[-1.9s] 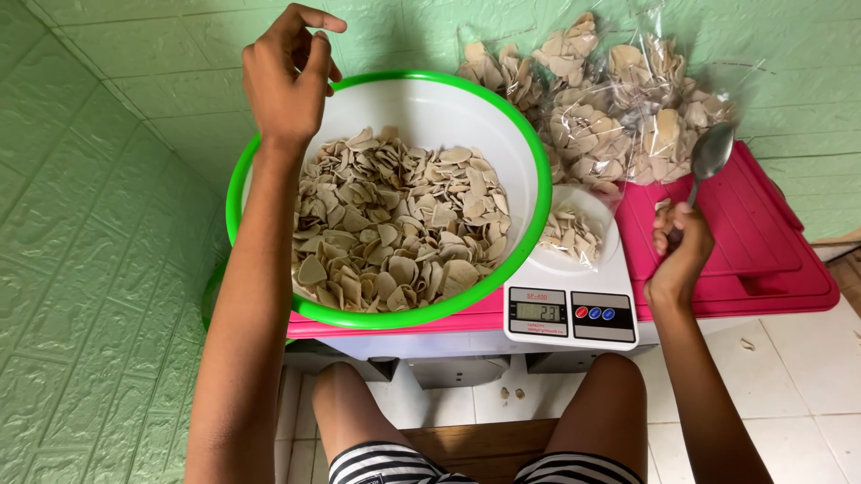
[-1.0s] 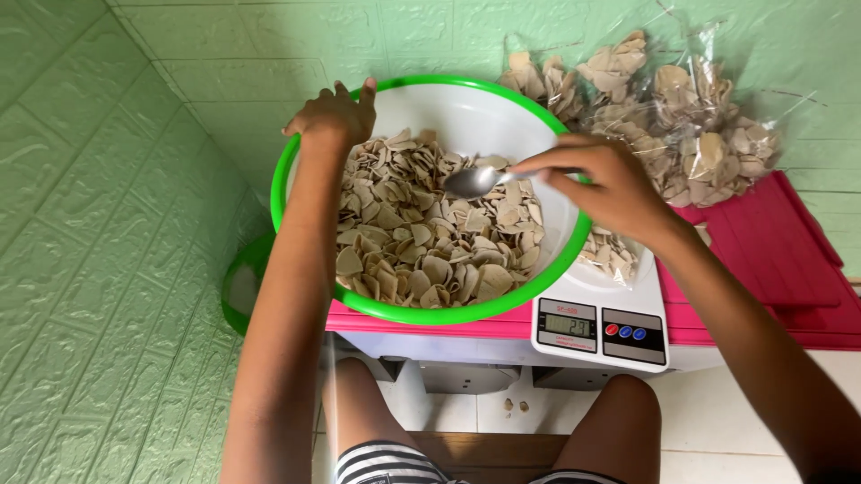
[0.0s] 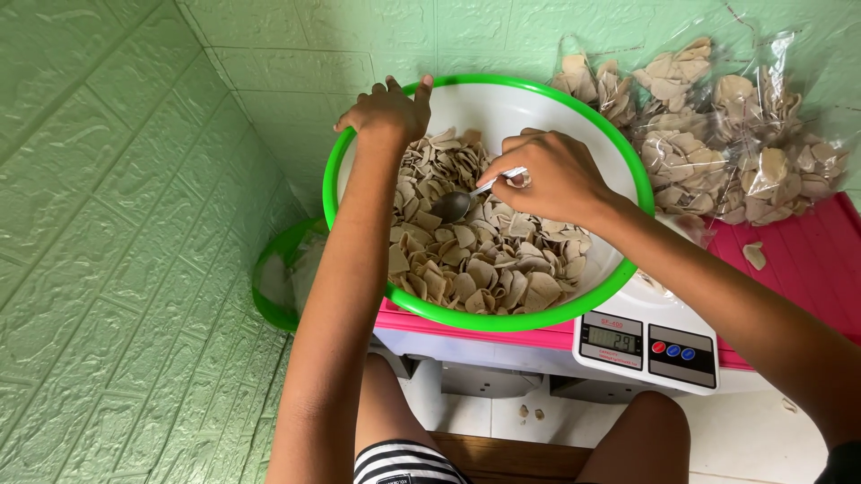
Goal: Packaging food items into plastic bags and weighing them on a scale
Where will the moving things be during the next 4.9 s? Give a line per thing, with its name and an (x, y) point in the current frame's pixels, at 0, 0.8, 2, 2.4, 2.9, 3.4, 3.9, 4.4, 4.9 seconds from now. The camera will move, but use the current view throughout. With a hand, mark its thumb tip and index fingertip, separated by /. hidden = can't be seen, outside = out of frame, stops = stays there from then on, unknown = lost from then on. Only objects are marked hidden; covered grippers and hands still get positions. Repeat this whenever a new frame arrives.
metal spoon: (479, 191) (476, 205) (468, 196) (601, 144) (786, 215) (772, 187) (722, 180) (705, 183) (704, 178)
white basin with green rim: (488, 202) (487, 204) (490, 203) (485, 203) (472, 204) stops
right hand: (498, 177)/(479, 185) (502, 193)/(477, 201) (500, 189)/(474, 191) (662, 145)/(626, 137) (848, 220)/(805, 209) (845, 212)/(805, 185) (699, 235)/(708, 220) (689, 234)/(696, 218) (692, 228)/(695, 217)

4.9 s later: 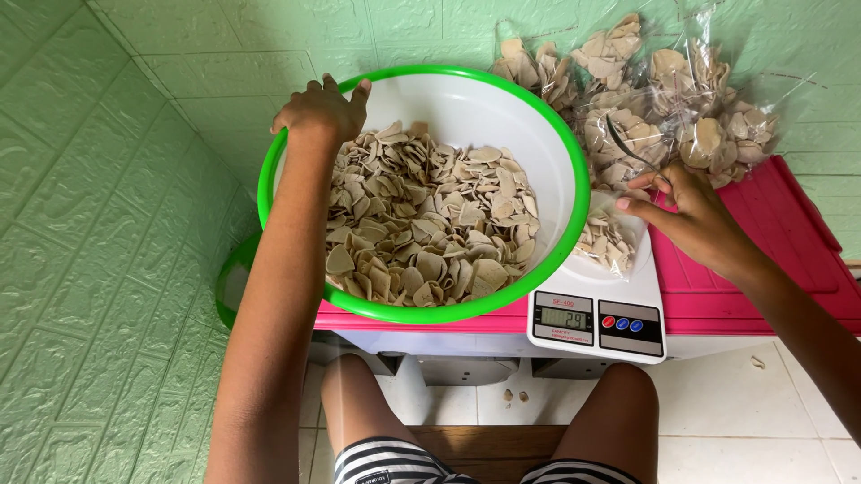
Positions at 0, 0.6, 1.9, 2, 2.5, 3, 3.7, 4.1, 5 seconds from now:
metal spoon: (632, 153) hidden (394, 220) (390, 224) (403, 204) (657, 156) (678, 170) (643, 192) (609, 41)
clear plastic bag of crackers: (608, 238) (608, 238) (608, 238) (608, 238) (608, 238) (608, 238) (608, 238) (613, 227) (611, 57)
right hand: (624, 203)/(629, 191) (570, 132)/(571, 147) (418, 200)/(405, 213) (417, 206)/(400, 219) (434, 195)/(414, 201) (703, 156)/(676, 153) (697, 193)/(694, 175) (648, 208)/(641, 194) (629, 55)/(627, 51)

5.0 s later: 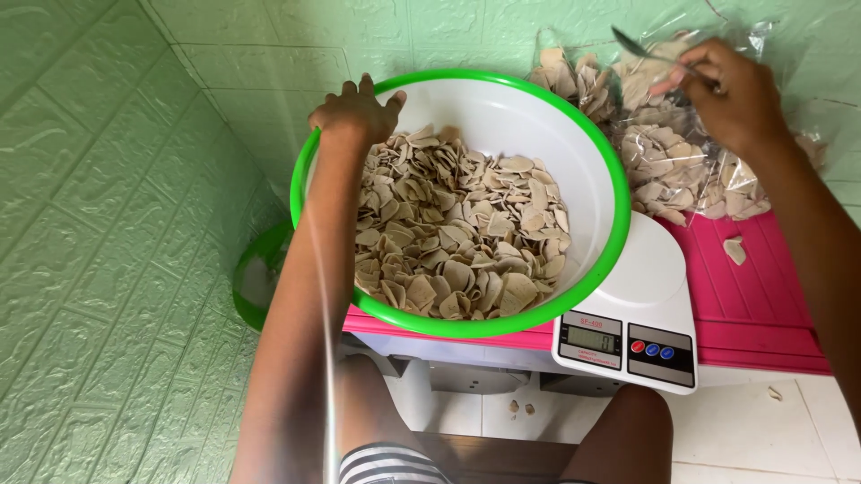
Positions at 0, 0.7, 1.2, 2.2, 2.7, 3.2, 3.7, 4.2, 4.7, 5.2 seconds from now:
metal spoon: (659, 58) outside (392, 62) (394, 81) (393, 78) (402, 51) (485, 38) (459, 72) (471, 23) (426, 50)
white basin with green rim: (460, 203) (465, 207) (484, 194) (462, 196) (465, 191) (448, 199) stops
clear plastic bag of crackers: (659, 74) (633, 81) stops
clear plastic bag: hidden hidden hidden hidden hidden (295, 39) (410, 41) (452, 58) (415, 25) (415, 32)
left hand: (402, 89)/(364, 74) (402, 87)/(364, 77) (338, 24)/(294, 42) (305, 264)/(303, 267) (265, 240)/(263, 210) (311, 44)/(258, 13) (383, 42)/(403, 18) (440, 58)/(453, 41) outside outside
right hand: (679, 73)/(676, 69) (630, 21)/outside (435, 82)/(417, 74) (425, 89)/(404, 65) (425, 88)/(403, 62) (432, 71)/(423, 84) (521, 79)/(506, 53) (480, 83)/(461, 70) (501, 44)/(494, 37) (481, 73)/(453, 47)

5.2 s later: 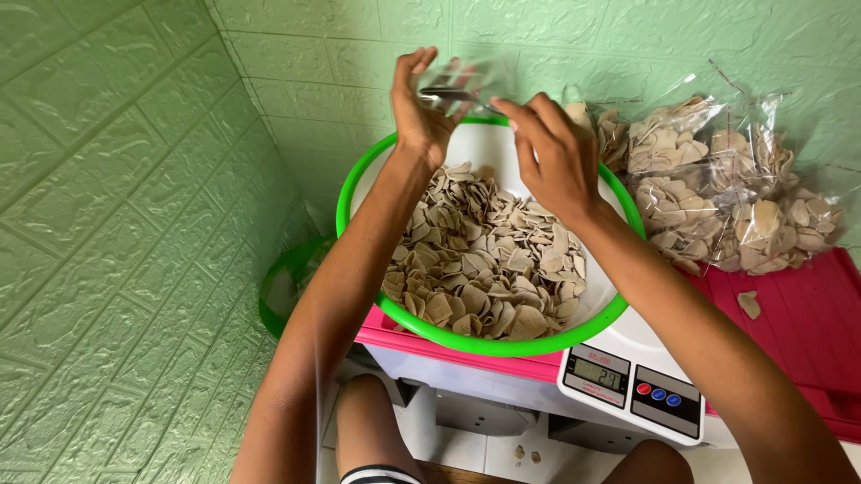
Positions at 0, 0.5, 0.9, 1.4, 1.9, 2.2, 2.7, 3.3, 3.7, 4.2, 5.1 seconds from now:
metal spoon: (474, 100) (521, 190) (502, 233) (458, 246) (481, 271) (462, 281) (510, 202) (537, 77) (575, 256) (547, 280) (563, 108)
clear plastic bag: (464, 83) (427, 66) (445, 73) (436, 73) (432, 76) (426, 75) (431, 74) (441, 84) (445, 80) (443, 84) (459, 97)
left hand: (421, 54)/(436, 49) (371, 52)/(393, 47) (398, 48)/(423, 43) (386, 52)/(414, 45) (383, 50)/(411, 43) (375, 54)/(405, 46) (377, 52)/(409, 44) (406, 72)/(436, 82) (399, 68)/(431, 75) (399, 70)/(432, 78) (428, 73)/(462, 93)
right hand: (522, 123)/(499, 99) (516, 194)/(539, 177) (511, 233)/(519, 219) (461, 237)/(468, 239) (470, 288)/(474, 290) (467, 283)/(469, 287) (533, 200)/(526, 200) (565, 76)/(559, 76) (571, 274)/(574, 280) (527, 297)/(545, 302) (576, 116)/(576, 121)

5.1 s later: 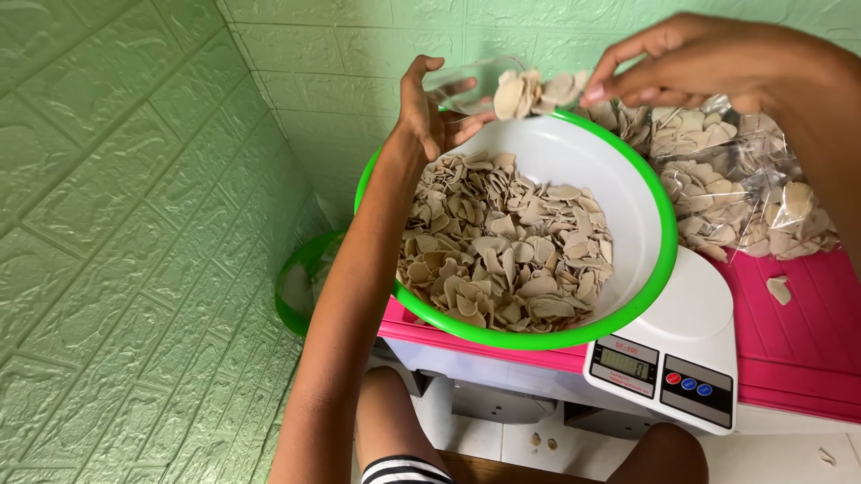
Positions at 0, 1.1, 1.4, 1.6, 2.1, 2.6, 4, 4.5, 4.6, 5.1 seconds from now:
metal spoon: (581, 94) (511, 282) (527, 291) (528, 279) (559, 63) (571, 178) (551, 199) (554, 59) (538, 53) (563, 44)
clear plastic bag: (471, 86) (446, 71) (447, 70) (450, 73) (474, 85) (448, 66) (457, 71) (493, 87) (483, 87) (497, 115)
left hand: (438, 62)/(473, 81) (404, 61)/(437, 66) (404, 58)/(437, 65) (408, 57)/(439, 66) (428, 55)/(470, 71) (408, 63)/(442, 66) (418, 60)/(455, 66) (457, 60)/(499, 87) (453, 58)/(492, 81) (486, 76)/(513, 122)
right hand: (595, 103)/(595, 108) (520, 287)/(521, 289) (532, 296)/(534, 303) (545, 278)/(537, 282) (592, 71)/(581, 63) (603, 177)/(584, 181) (582, 193)/(567, 199) (569, 58)/(563, 51) (561, 55)/(563, 38) (521, 102)/(535, 92)

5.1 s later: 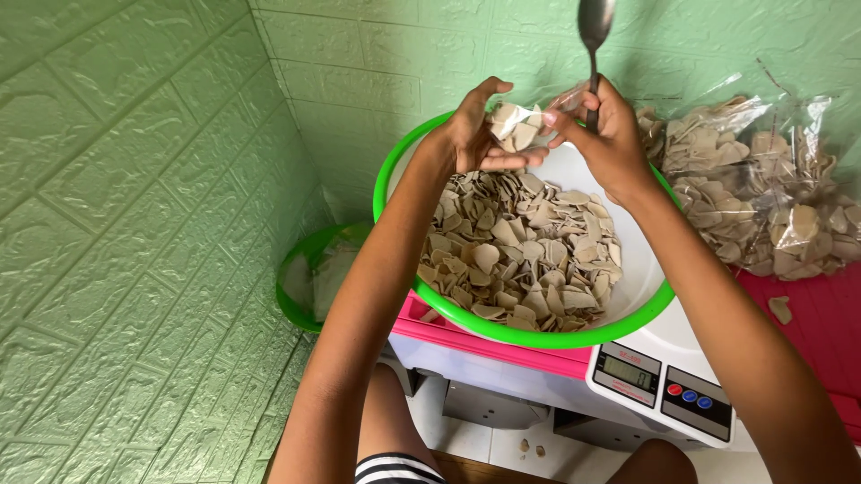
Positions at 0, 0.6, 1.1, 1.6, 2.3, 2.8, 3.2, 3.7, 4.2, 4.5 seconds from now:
metal spoon: (593, 59) (626, 73) (615, 65) (619, 65) (556, 177) (517, 246) (508, 257) (511, 234) (626, 160) (631, 108)
clear plastic bag: (519, 125) (531, 83) (523, 74) (513, 62) (485, 51) (469, 61) (487, 75) (509, 96) (529, 120) (533, 127)
left hand: (510, 85)/(533, 132) (541, 103)/(541, 91) (523, 71)/(532, 72) (491, 48)/(514, 48) (484, 45)/(497, 40) (462, 52)/(477, 38) (477, 56)/(497, 62) (480, 62)/(503, 77) (505, 76)/(522, 104) (527, 91)/(536, 123)
right hand: (546, 114)/(561, 105) (595, 101)/(588, 104) (593, 105)/(595, 118) (596, 104)/(600, 115) (582, 126)/(576, 146) (533, 243)/(521, 257) (515, 255)/(517, 267) (524, 230)/(514, 233) (664, 149)/(645, 153) (660, 105)/(647, 104)

